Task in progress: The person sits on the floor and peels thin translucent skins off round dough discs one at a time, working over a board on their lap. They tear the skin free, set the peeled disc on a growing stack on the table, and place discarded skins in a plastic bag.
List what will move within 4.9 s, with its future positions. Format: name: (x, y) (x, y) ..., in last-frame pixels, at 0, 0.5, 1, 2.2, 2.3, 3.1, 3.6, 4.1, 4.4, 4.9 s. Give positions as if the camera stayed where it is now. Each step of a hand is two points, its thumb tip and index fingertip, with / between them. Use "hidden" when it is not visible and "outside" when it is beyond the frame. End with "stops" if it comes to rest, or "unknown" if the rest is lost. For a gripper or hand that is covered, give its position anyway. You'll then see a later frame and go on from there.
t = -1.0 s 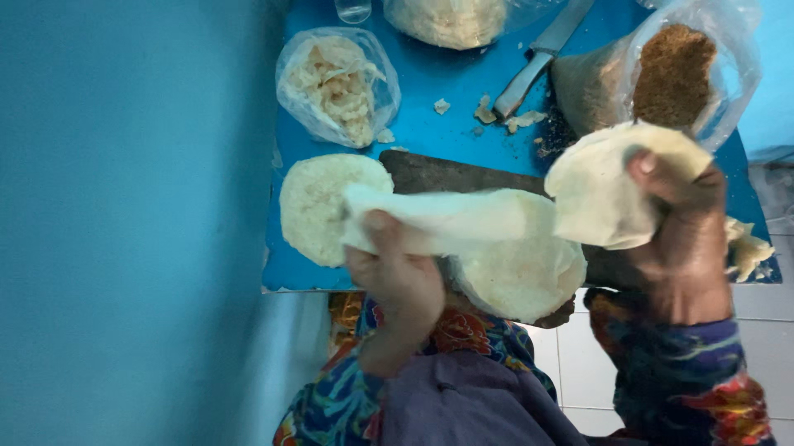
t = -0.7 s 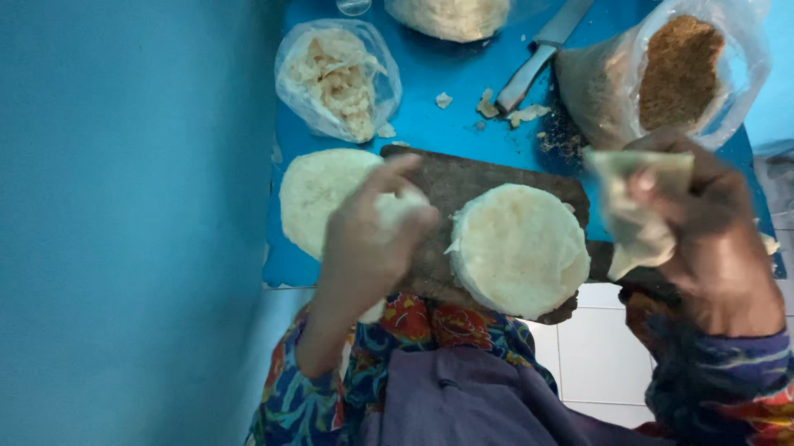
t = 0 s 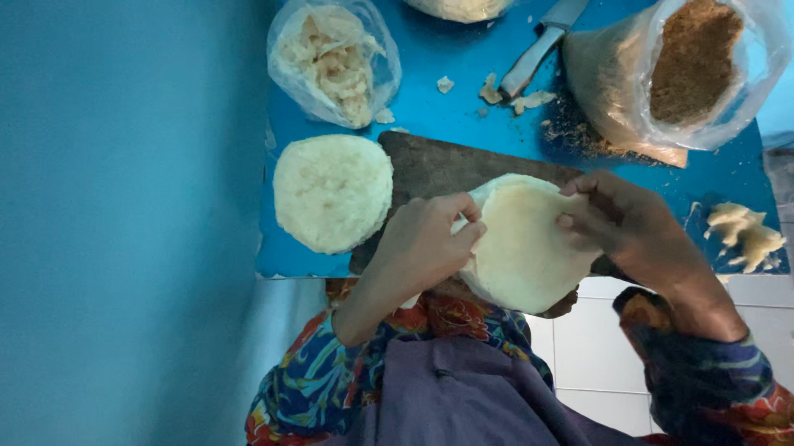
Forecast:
thin round dough skin: (457, 232) (447, 229) hidden (525, 221) (519, 229) (520, 247) (523, 246) stops
left hand: (481, 228)/(472, 224) (466, 221)/(457, 214) (510, 249)/(496, 227) (499, 245)/(508, 241) (488, 261)/(497, 258) (459, 288)/(485, 312) (472, 214)/(465, 204) (476, 200)/(473, 196) (511, 241)/(507, 183) (395, 211)/(333, 145)
right hand: (563, 218)/(563, 203) (556, 202)/(554, 198) (560, 256)/(566, 199) (588, 264)/(586, 248) (569, 279)/(564, 265) (592, 291)/(584, 299) (577, 231)/(584, 224) (589, 215)/(595, 212) (593, 224)/(605, 180) (588, 239)/(583, 193)

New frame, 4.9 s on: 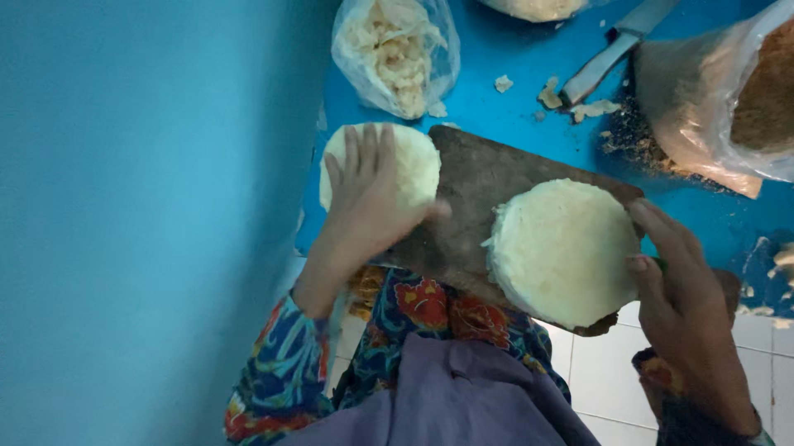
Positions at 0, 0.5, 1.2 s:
thick layered dough disc: (381, 176) (365, 157) (382, 179)
left hand: (436, 206)/(384, 134) (385, 165)/(375, 143) (416, 230)/(375, 160)
right hand: (638, 260)/(640, 211) (646, 246)/(651, 202) (599, 258)/(614, 200)

